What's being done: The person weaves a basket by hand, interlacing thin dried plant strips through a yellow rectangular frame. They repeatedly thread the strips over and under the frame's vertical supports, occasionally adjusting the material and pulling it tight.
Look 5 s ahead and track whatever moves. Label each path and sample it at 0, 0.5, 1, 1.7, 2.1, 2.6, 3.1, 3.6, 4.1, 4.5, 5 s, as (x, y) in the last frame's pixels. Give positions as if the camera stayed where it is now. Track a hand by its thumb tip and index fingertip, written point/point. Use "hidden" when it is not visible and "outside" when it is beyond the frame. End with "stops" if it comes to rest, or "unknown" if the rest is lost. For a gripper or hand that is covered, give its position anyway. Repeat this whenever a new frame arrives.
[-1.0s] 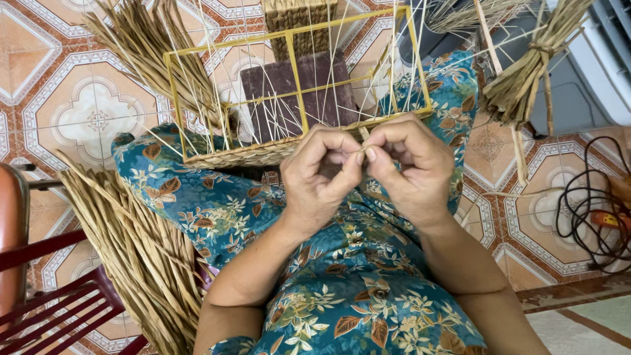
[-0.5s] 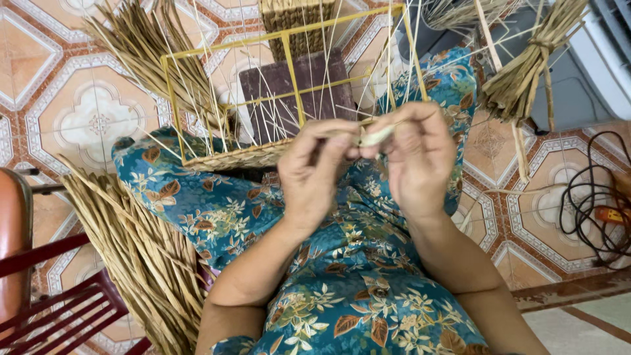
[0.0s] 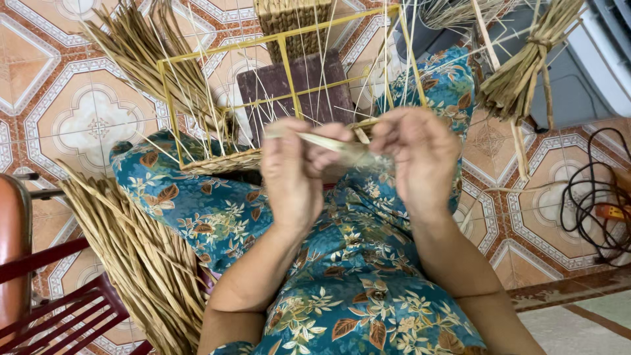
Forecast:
long pale dried plant strip: (317, 141) (337, 145) (296, 125) (318, 126) (306, 120) (295, 127) (280, 134) (317, 153) (349, 188) (374, 171) (409, 168)
split-off dried plant strip: hidden (425, 155) (441, 119) (499, 118) (555, 117) outside (567, 50) hidden hidden hidden hidden
left hand: (291, 130)/(307, 124) (314, 135)/(330, 128) (317, 123)/(334, 108) (298, 124)/(319, 120) (263, 118)/(279, 114) (259, 122)/(275, 124) (293, 138)/(305, 130) (319, 148)/(322, 141) (357, 180)/(363, 177) (373, 173)/(381, 170) (398, 184)/(405, 171)
right hand: (403, 121)/(387, 118) (383, 133)/(376, 117) (446, 108)/(410, 113) (443, 112)/(427, 111) (551, 115)/(536, 109) outside (580, 62)/(578, 65) (576, 40)/(581, 38) (565, 52)/(567, 55) unknown

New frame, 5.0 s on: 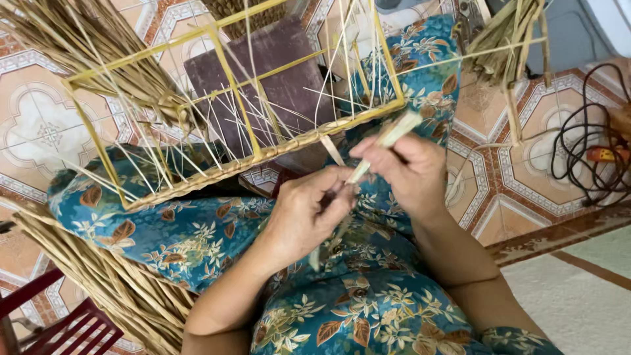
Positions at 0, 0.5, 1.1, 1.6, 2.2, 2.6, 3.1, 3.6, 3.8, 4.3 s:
long pale dried plant strip: (357, 176) (351, 174) (351, 166) (331, 188) (314, 200) (318, 191) (319, 191) (323, 193) (327, 184) (337, 188)
metal scissors: (453, 33) (453, 33) (453, 33) (453, 33) (453, 33) (453, 34) (453, 35) (453, 36) (479, 26) (387, 187)
left hand: (348, 194)/(355, 178) (298, 217)/(306, 217) (343, 177)/(344, 179) (314, 207)/(313, 210) (323, 181)/(328, 170) (322, 188)/(325, 182) (323, 190)/(325, 183) (325, 187)/(326, 181) (326, 181)/(325, 177) (337, 179)/(334, 173)
right hand: (370, 149)/(361, 146) (437, 97)/(417, 115) (375, 124)/(362, 137) (398, 111)/(382, 123) (491, 35)/(475, 35) (452, 30)/(458, 22) (453, 31)/(466, 12) (445, 17)/(453, 17) (485, 26)/(483, 13) (370, 224)/(384, 162)

